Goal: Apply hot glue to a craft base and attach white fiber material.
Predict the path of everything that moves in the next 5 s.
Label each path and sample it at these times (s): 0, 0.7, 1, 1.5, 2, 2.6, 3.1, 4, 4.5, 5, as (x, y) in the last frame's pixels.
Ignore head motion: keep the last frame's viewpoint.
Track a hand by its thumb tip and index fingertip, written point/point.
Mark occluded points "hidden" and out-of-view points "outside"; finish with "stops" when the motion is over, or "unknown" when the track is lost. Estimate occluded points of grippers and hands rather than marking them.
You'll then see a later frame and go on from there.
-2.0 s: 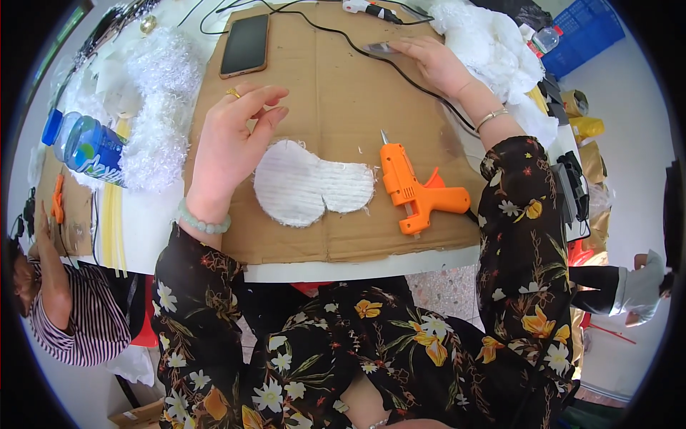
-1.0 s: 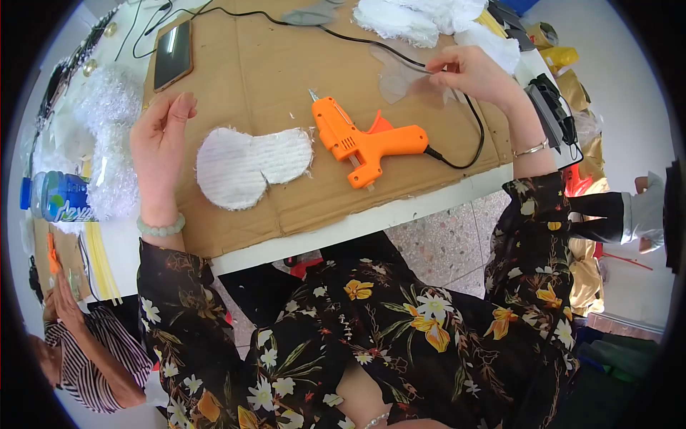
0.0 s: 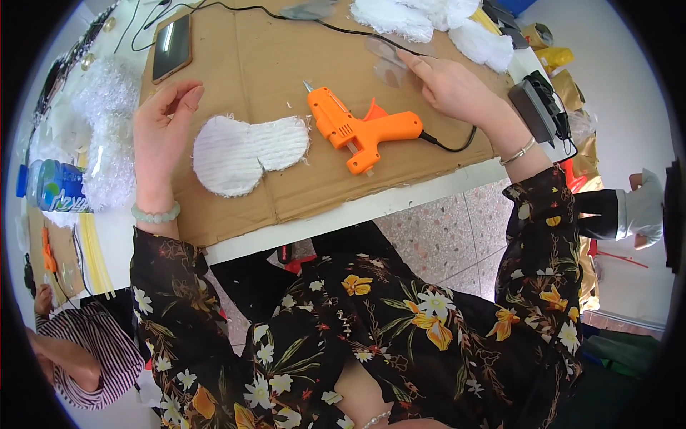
translucent plastic cutout: (390, 68) outside hidden hidden hidden hidden hidden hidden hidden hidden
translucent plastic cutout: (422, 80) (422, 80) (422, 80) (392, 68) (384, 55) hidden hidden hidden hidden hidden
left hand: (194, 93)/(193, 87) (198, 94)/(197, 88) (205, 92)/(204, 86) (198, 93)/(198, 85) (199, 93)/(198, 87) (202, 90)/(202, 85) (206, 93)/(205, 85) (181, 77)/(179, 63) (159, 150)/(154, 134) (185, 173)/(203, 146)
right hand: (419, 84)/(401, 53) outside (337, 10)/outside (401, 83)/(404, 57) (393, 74)/(395, 49) (446, 20)/outside outside outside (364, 3)/(330, 12) (368, 58)/(363, 61)

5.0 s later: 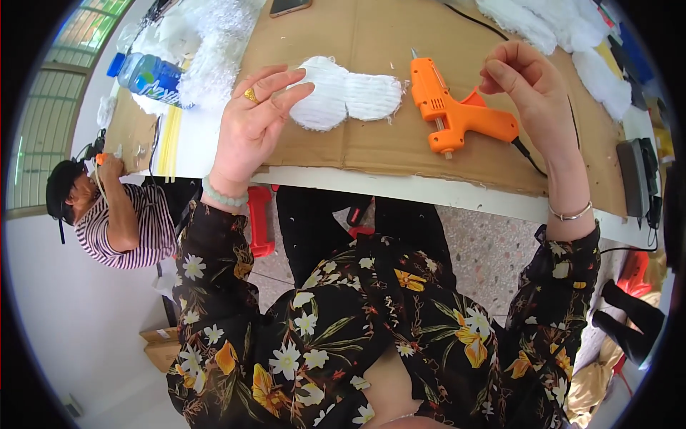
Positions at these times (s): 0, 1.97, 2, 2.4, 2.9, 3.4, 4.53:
white wing-shaped fabric piece: (342, 94) (332, 101) (331, 100) (327, 99) (331, 96) (339, 96) (340, 94)
left hand: (284, 104)/(308, 86) (276, 109)/(288, 91) (277, 113)/(285, 95) (325, 160)/(322, 133) (350, 155)/(350, 120) (326, 105)/(343, 89) (327, 108)/(339, 98)
right hand: (492, 60)/(487, 61) (396, 139)/(391, 112) (398, 139)/(391, 111) (400, 139)/(388, 109) (398, 137)/(383, 104) (492, 112)/(475, 62) (461, 136)/(433, 75)

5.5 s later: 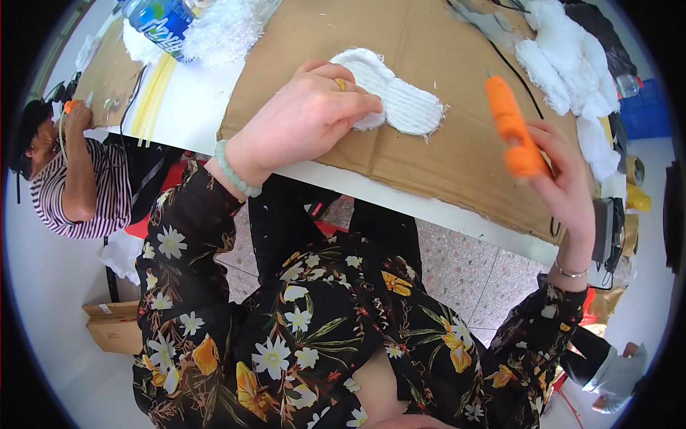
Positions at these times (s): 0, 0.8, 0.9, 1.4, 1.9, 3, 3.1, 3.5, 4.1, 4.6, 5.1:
orange hot glue gun: (517, 131) (461, 81) (458, 83) (454, 85) (461, 85) (466, 89) (463, 87) (463, 86) (474, 95) (477, 96) (487, 103)
left hand: (356, 112)/(373, 106) (368, 137)/(389, 128) (367, 136)/(389, 127) (367, 136)/(384, 126) (367, 133)/(381, 125) (367, 132)/(377, 128) (368, 133)/(377, 129) (373, 133)/(378, 130) (376, 130)/(373, 128) (378, 137)/(384, 125) (377, 129)/(371, 126)
right hand: (528, 172)/(521, 130) (482, 96)/(449, 96) (479, 99)/(448, 98) (471, 103)/(447, 105) (480, 103)/(456, 99) (492, 101)/(472, 114) (487, 99)/(469, 114) (488, 101)/(472, 116) (501, 110)/(480, 108) (499, 116)/(480, 115) (511, 119)/(487, 100)

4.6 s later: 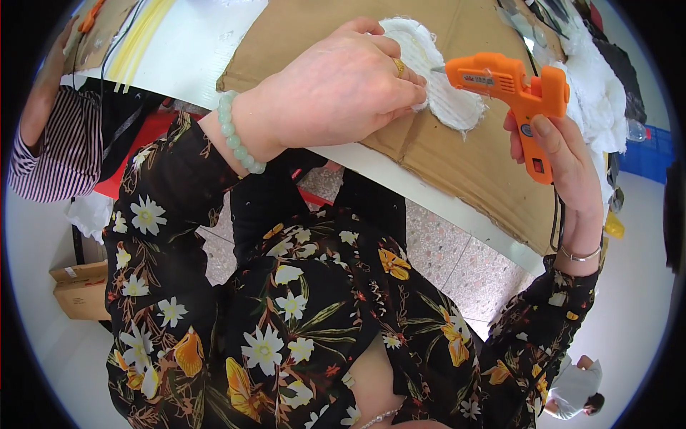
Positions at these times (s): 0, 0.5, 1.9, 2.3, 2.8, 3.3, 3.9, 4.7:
orange hot glue gun: (519, 93) (526, 102) (533, 112) (529, 108) (551, 121) (548, 132) (540, 133) (519, 108)
right hand: (534, 118)/(506, 109) (544, 123)/(516, 97) (550, 137)/(523, 107) (546, 131)/(520, 105) (567, 147)/(535, 139) (550, 157)/(531, 133) (539, 157)/(529, 154) (519, 135)/(513, 132)

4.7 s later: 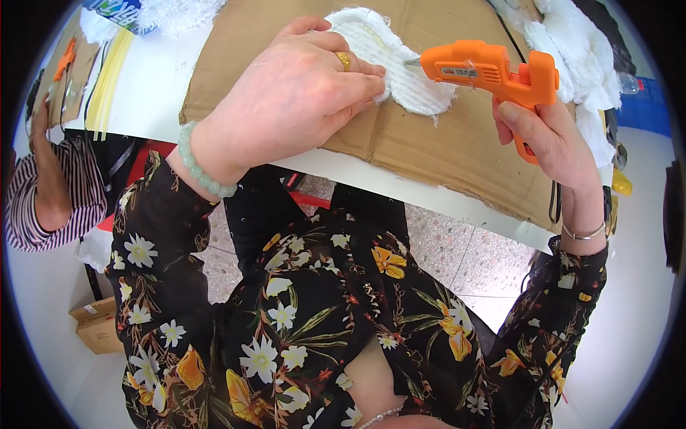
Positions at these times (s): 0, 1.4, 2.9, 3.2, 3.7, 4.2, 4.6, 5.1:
orange hot glue gun: (498, 79) (541, 67) (535, 96) (531, 106) (535, 105) (540, 108) (540, 106) (521, 131)
white wing-shaped fabric piece: (393, 63) (376, 64) (378, 72) (381, 75) (382, 81) (399, 88) (400, 87) (393, 79)
left hand: (362, 94)/(372, 84) (356, 7)/(392, 3) (368, 33)/(391, 31) (371, 46)/(393, 50) (362, 77)/(386, 65) (380, 84)/(413, 64) (388, 96)/(413, 72) (407, 64)/(415, 55)
right hand: (501, 108)/(497, 106) (536, 84)/(511, 75) (542, 128)/(506, 98) (534, 136)/(504, 101) (538, 132)/(509, 114) (542, 134)/(511, 105) (543, 134)/(511, 104) (527, 165)/(506, 134)

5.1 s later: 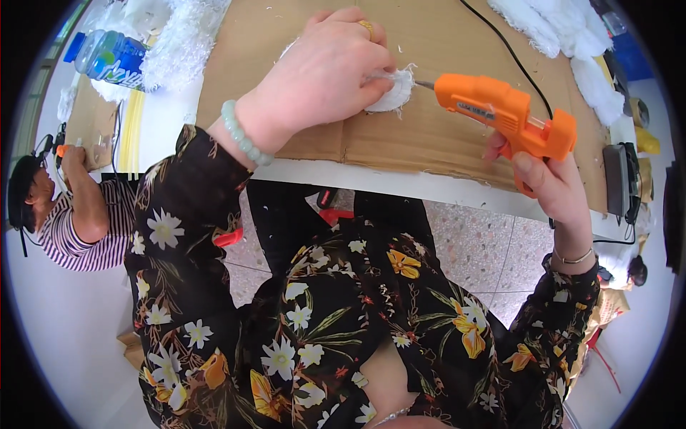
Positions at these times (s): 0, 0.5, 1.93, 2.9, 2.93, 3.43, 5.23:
orange hot glue gun: (509, 118) (483, 108) (482, 111) (478, 118) (477, 118) (462, 116) (438, 94)
white wing-shaped fabric piece: (373, 93) (366, 95) (337, 79) (340, 82) (340, 82) (339, 82) (331, 76)
left hand: (380, 76)/(388, 64) (383, 69)/(374, 69) (368, 173)/(374, 131) (370, 173)/(373, 138) (371, 173)/(372, 138) (372, 175)/(373, 138) (372, 175)/(377, 138)
right hand: (518, 155)/(496, 125) (485, 142)/(475, 132) (485, 147)/(481, 142) (485, 152)/(483, 148) (483, 154)/(481, 149) (469, 157)/(467, 142) (445, 132)/(443, 117)

